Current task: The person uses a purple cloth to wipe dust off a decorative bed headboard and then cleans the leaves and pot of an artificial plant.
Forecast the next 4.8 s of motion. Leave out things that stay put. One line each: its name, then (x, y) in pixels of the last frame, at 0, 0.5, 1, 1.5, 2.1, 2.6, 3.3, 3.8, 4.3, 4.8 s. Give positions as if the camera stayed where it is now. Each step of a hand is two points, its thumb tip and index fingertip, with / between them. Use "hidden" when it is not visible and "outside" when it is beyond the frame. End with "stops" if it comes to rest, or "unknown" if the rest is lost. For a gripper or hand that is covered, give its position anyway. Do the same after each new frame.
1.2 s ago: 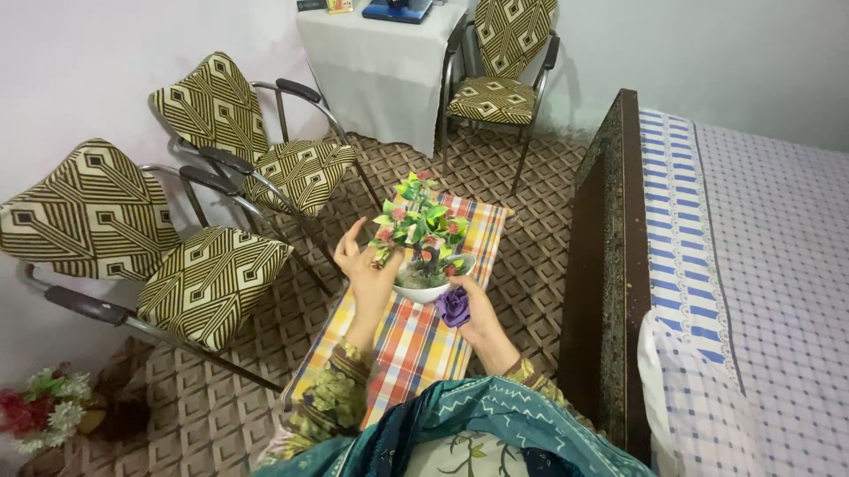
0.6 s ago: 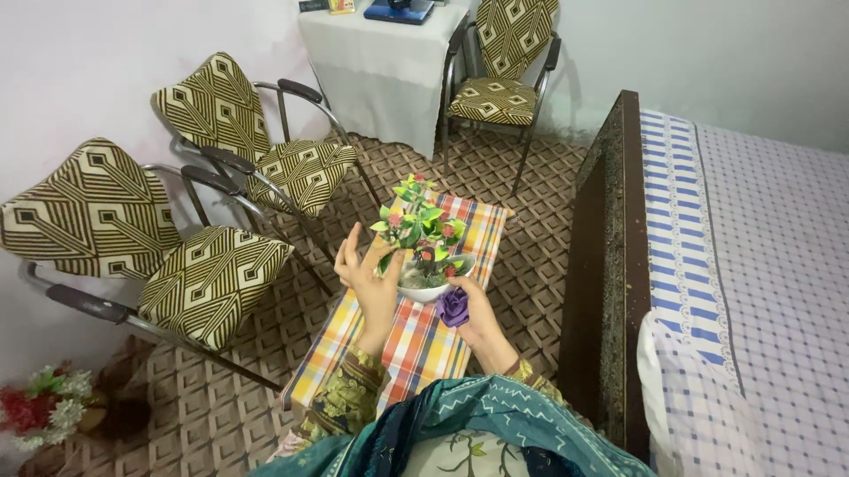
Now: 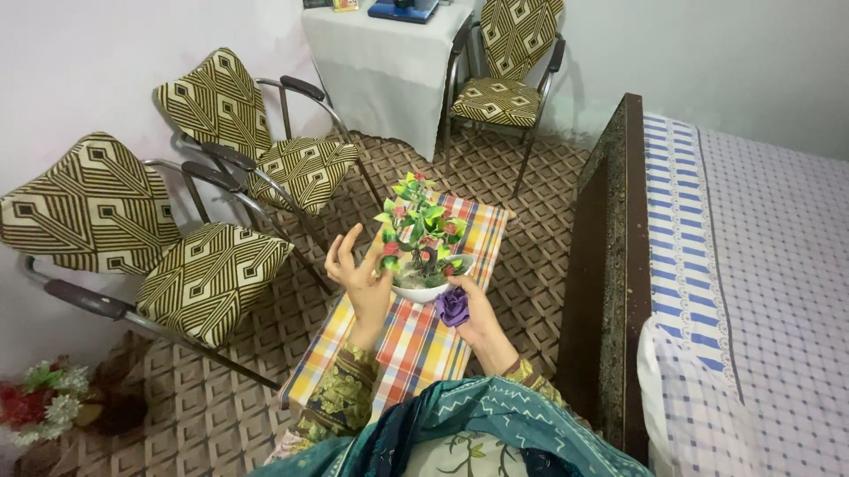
left hand: (391, 263)/(388, 254) (362, 253)/(370, 242) (392, 250)/(402, 243) (398, 259)/(412, 251) (399, 252)/(406, 257) (400, 258)/(391, 247) (402, 249)/(405, 246) (405, 257)/(400, 248) (400, 253)/(401, 246) (392, 259)/(393, 248)
right hand: (455, 277)/(446, 278) (465, 273)/(451, 272) (473, 274)/(456, 273) (470, 275)/(451, 275) (466, 277)/(451, 276) (467, 277)/(453, 274) (468, 275)/(452, 272) (465, 278)/(447, 275) stops

